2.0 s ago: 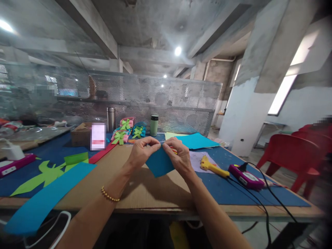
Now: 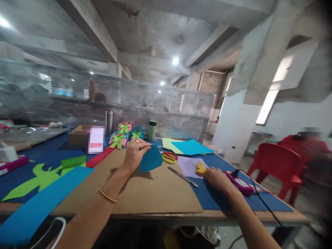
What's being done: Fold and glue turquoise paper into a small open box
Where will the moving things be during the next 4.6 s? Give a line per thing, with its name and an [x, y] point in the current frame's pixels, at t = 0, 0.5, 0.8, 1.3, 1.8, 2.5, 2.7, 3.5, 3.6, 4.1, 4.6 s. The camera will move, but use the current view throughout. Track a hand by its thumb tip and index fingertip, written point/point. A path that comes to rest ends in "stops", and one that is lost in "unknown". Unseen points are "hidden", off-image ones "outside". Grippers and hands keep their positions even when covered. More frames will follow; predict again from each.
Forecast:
yellow hot glue gun: [202, 169] [197, 157] [183, 152] [174, 155] [175, 157] [176, 156] [176, 155] [177, 155] stops
right hand: [204, 173]/[205, 176] [198, 161]/[197, 162] [186, 158]/[179, 159] [179, 162]/[172, 165] [178, 164]/[171, 165] [179, 162]/[172, 166] [180, 162]/[173, 166] stops

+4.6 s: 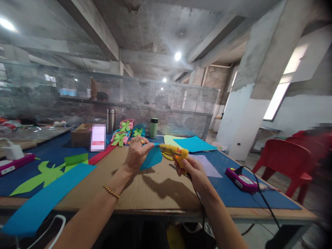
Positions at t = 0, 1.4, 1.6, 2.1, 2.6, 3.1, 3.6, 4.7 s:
yellow hot glue gun: [176, 152] [185, 150] [191, 147] [216, 162] [208, 168] stops
left hand: [153, 145]/[155, 145] [152, 144]/[153, 143] [150, 142]/[151, 142] [146, 141]/[147, 140] [147, 140]/[149, 139] [150, 142]/[152, 141] [153, 144]/[154, 145] [146, 138]/[144, 138]
right hand: [182, 159]/[176, 165] [190, 155]/[181, 162] [195, 153]/[184, 157] [213, 163]/[213, 164] [201, 161]/[201, 159] [155, 142]/[154, 140] [154, 144]/[155, 144] [153, 147]/[156, 135]

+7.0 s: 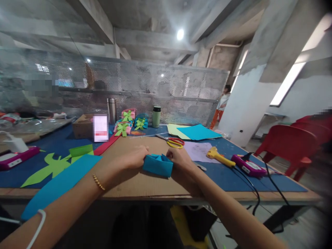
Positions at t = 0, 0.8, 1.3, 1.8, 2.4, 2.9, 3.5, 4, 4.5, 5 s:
yellow hot glue gun: [218, 156] [219, 158] [213, 154] [182, 143] [170, 146] [170, 146] [170, 147] [173, 146] [171, 147] [170, 147]
right hand: [168, 159]/[168, 159] [232, 160]/[231, 165] [216, 157]/[221, 162] [187, 147]/[182, 149] [176, 149]/[169, 151] [175, 149]/[169, 150] [176, 150]/[169, 152] stops

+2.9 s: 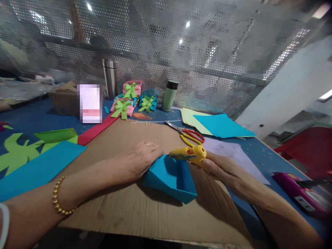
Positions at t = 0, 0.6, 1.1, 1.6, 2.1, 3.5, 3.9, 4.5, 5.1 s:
yellow hot glue gun: [192, 154] [192, 157] [197, 154] [193, 156] [192, 155] [203, 156] [196, 158] stops
left hand: [158, 164]/[159, 167] [159, 165]/[159, 167] [159, 165]/[160, 167] [159, 164]/[161, 166] [158, 165]/[162, 166] stops
right hand: [201, 162]/[187, 156] [201, 164]/[187, 158] [206, 163]/[191, 158] [203, 165]/[189, 158] [202, 163]/[189, 159] [214, 165]/[199, 161] [206, 165]/[195, 163] [206, 165]/[197, 167] [206, 165]/[197, 167]

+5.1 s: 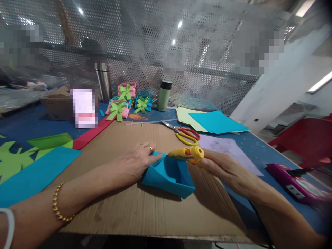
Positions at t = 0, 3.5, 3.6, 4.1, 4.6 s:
yellow hot glue gun: [190, 154] [227, 154] stops
right hand: [200, 160]/[192, 164] [231, 158]/[228, 147] [227, 154]/[222, 149] [172, 159]/[167, 160] [170, 172]/[168, 167]

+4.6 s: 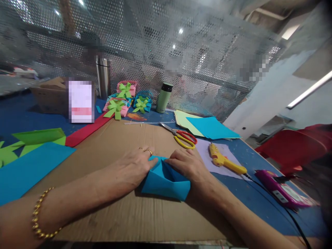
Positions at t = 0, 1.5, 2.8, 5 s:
right hand: [169, 175]/[167, 170] [170, 175]/[164, 169] [167, 173]/[162, 168] [175, 162]/[173, 165]

